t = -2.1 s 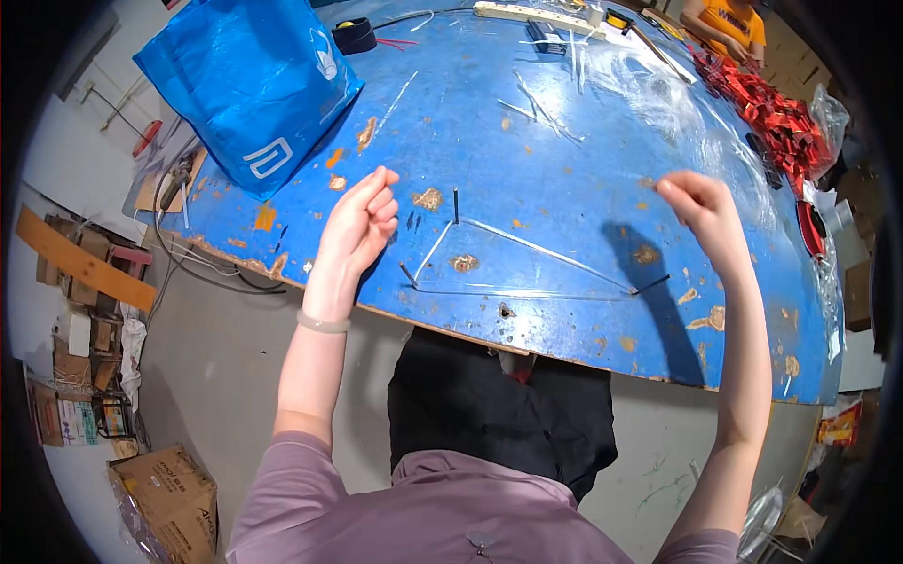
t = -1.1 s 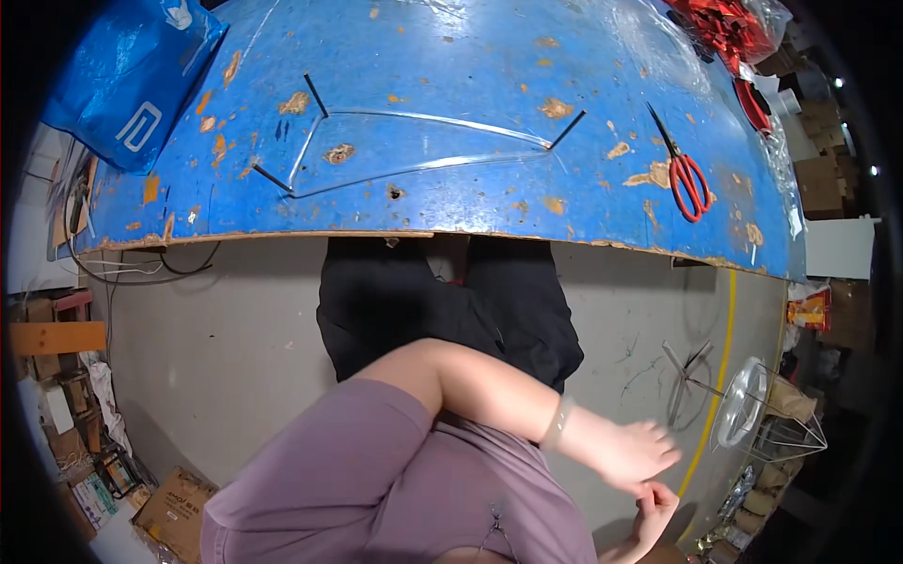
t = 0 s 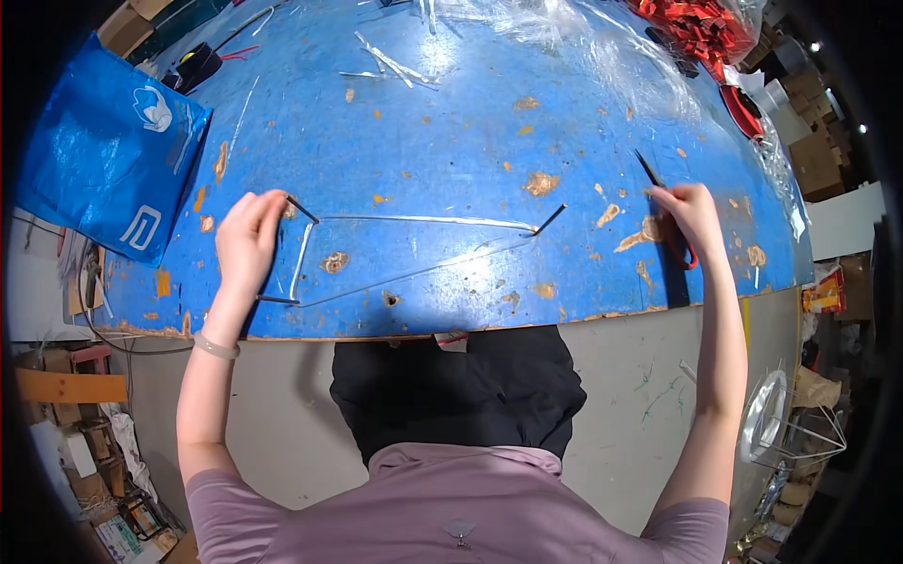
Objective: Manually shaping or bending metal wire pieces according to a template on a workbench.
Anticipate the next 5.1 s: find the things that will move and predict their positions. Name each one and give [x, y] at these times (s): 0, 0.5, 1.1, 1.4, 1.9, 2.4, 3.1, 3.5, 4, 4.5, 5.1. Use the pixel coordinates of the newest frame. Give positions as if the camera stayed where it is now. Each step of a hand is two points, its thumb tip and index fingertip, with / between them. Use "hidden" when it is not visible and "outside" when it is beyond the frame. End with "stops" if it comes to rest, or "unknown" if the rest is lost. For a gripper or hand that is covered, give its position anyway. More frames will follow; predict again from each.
thin silvery flat wire: [437, 220] [438, 203] [437, 217] [437, 245] [434, 219] [506, 200] [447, 379] [432, 220] [430, 205] [435, 193] [462, 393]
left hand: [277, 199]/[278, 195] [245, 178]/[254, 159] [529, 482]/[519, 491] [205, 314]/[227, 329] [295, 189]/[299, 172] [446, 292]/[468, 255] [253, 358]/[267, 370] [236, 172]/[255, 183] [269, 174]/[278, 135] [643, 548]/[623, 551] [326, 397]/[325, 420]
right hand: [656, 188]/[668, 207] [679, 421]/[676, 433] [661, 494]/[664, 491] [695, 345]/[699, 346] [661, 203]/[680, 226] [676, 462]/[677, 471] [691, 406]/[695, 401] [639, 151]/[645, 167] [695, 336]/[702, 354] [658, 529]/[659, 531] [658, 386]/[668, 388]

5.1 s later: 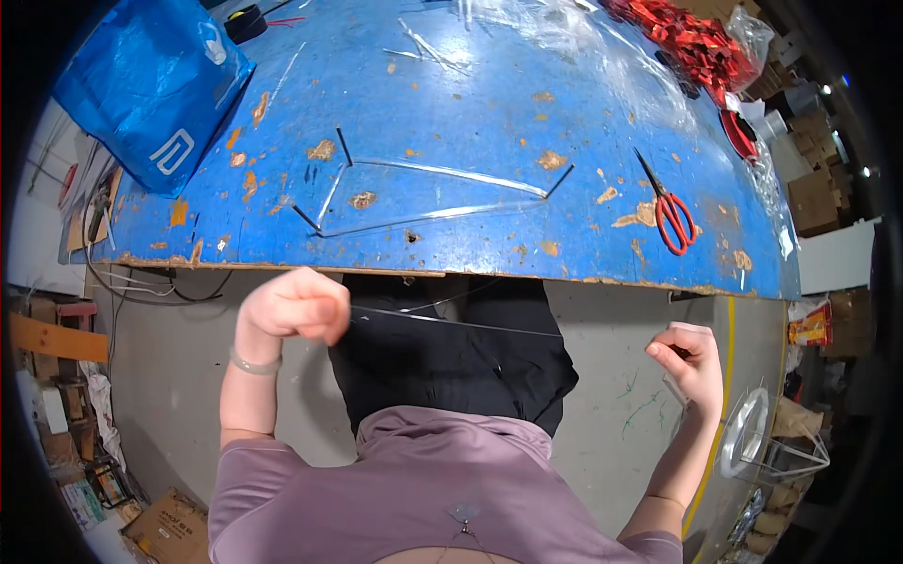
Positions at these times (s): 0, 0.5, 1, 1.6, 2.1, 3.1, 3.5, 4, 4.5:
thin silvery flat wire: [473, 324] [434, 168] [464, 182] [459, 160] [432, 173] [466, 171] [453, 167] [496, 294] [471, 181]
left hand: [342, 310]/[333, 340] [271, 117]/[280, 139] [309, 112]/[315, 97] [628, 505]/[617, 501] [257, 241]/[259, 273] [562, 299]/[573, 271] [635, 480]/[608, 493] [235, 225]/[245, 250] [303, 108]/[309, 124]
right hand: [651, 348]/[660, 352] [599, 134]/[609, 143] [667, 235]/[681, 252] [663, 471]/[662, 476] [692, 332]/[695, 332] [655, 471]/[651, 480] [628, 490]/[629, 494] [695, 358]/[698, 365] [681, 182]/[682, 193]

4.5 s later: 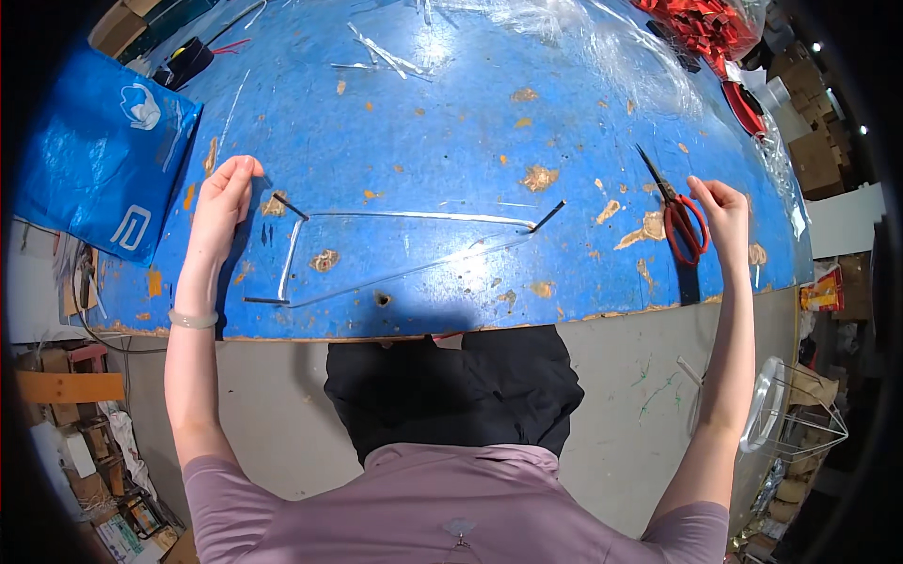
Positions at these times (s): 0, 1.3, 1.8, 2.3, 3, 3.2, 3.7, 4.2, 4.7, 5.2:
thin silvery flat wire: [444, 217] [417, 214] [413, 215] [422, 208] [437, 175] [431, 178] [418, 379] [426, 193] [521, 173] [443, 165]
left hand: [247, 158]/[258, 173] [253, 165]/[245, 180] [246, 173]/[235, 193] [276, 161]/[256, 179] [622, 443]/[619, 415] [620, 530]/[620, 512] [220, 351]/[238, 353] [276, 173]/[282, 175] [430, 275]/[420, 207] [609, 375]/[598, 338]

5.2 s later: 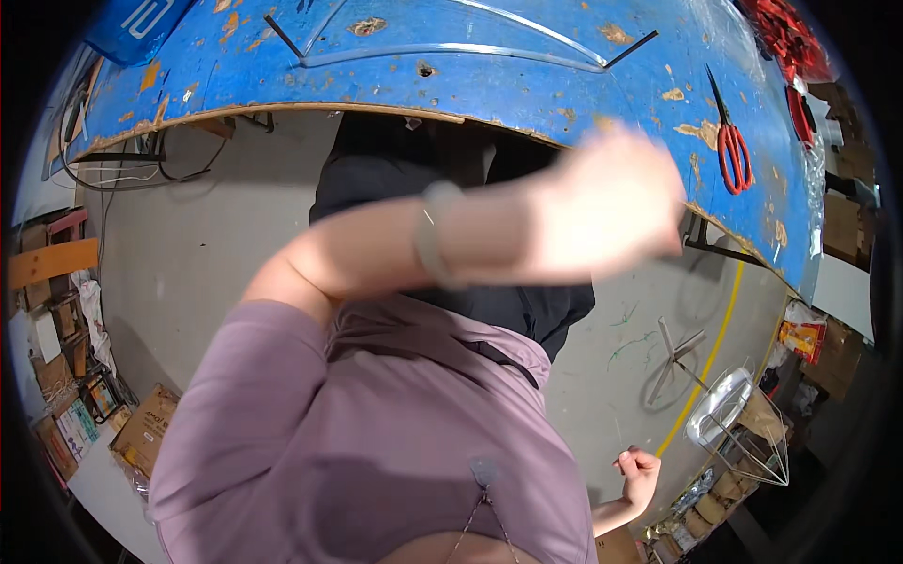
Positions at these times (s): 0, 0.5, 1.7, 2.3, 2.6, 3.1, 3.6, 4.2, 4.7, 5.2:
thin silvery flat wire: [501, 21] [542, 325] [482, 19] [479, 39] [484, 18] [532, 287] [493, 8] [486, 23] [458, 9] [494, 9]
left hand: [649, 252]/[644, 209] [504, 330]/[466, 362] outside outside [651, 381]/[674, 342] [430, 232]/[418, 255] outside outside [624, 118]/[604, 36] [621, 468]/[599, 460]
right hand: [627, 446]/[621, 462] [672, 381]/[674, 376] outside [719, 353]/[713, 361] [619, 419]/[614, 425] [676, 393]/[677, 390] [731, 60]/[727, 66] [732, 222]/[736, 253] [664, 423]/[653, 439] [662, 463]/[657, 462]

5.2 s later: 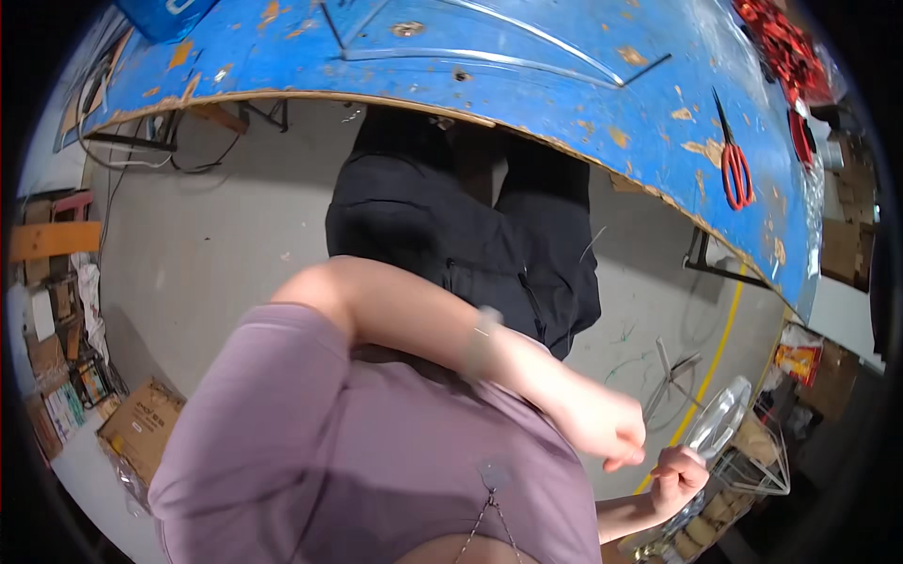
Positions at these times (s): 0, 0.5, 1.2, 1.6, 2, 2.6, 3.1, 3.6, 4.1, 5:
thin silvery flat wire: [522, 25] outside [512, 41] [501, 54] [519, 34] [553, 15] [518, 38] [505, 40] [520, 28] outside
left hand: [630, 466]/[607, 461] outside/[270, 15] outside [636, 176]/[643, 171] [619, 453]/[593, 456] outside/[269, 11] outside outside [630, 464]/[625, 439] [305, 33]/[302, 65]
right hand: [666, 465]/[660, 467] [746, 178]/[741, 190] [748, 214]/[747, 238] [639, 416]/[631, 426] [637, 460]/[637, 460] [735, 178]/[731, 188] [719, 153]/[725, 177] [680, 330]/[672, 350] [655, 428]/[644, 440] [710, 177]/[708, 181]

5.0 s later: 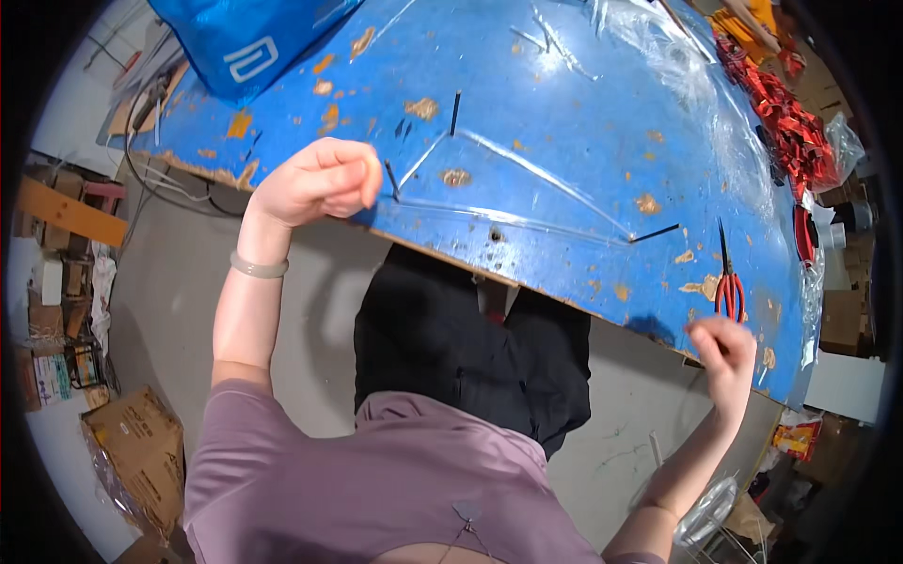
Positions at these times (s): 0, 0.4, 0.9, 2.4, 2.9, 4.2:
thin silvery flat wire: [543, 176] [545, 180] [495, 159] [556, 190] [547, 173] [520, 352]
left hand: [369, 181]/[363, 212] [431, 99]/[434, 104] [597, 253]/[614, 204] [323, 67]/[321, 94] [452, 111]/[460, 101] [303, 242]/[308, 267]
right hand: [693, 329]/[692, 330] [683, 178]/[690, 195] [693, 345]/[691, 365] [738, 281]/[733, 287] [721, 311]/[723, 335] [674, 439]/[679, 443]

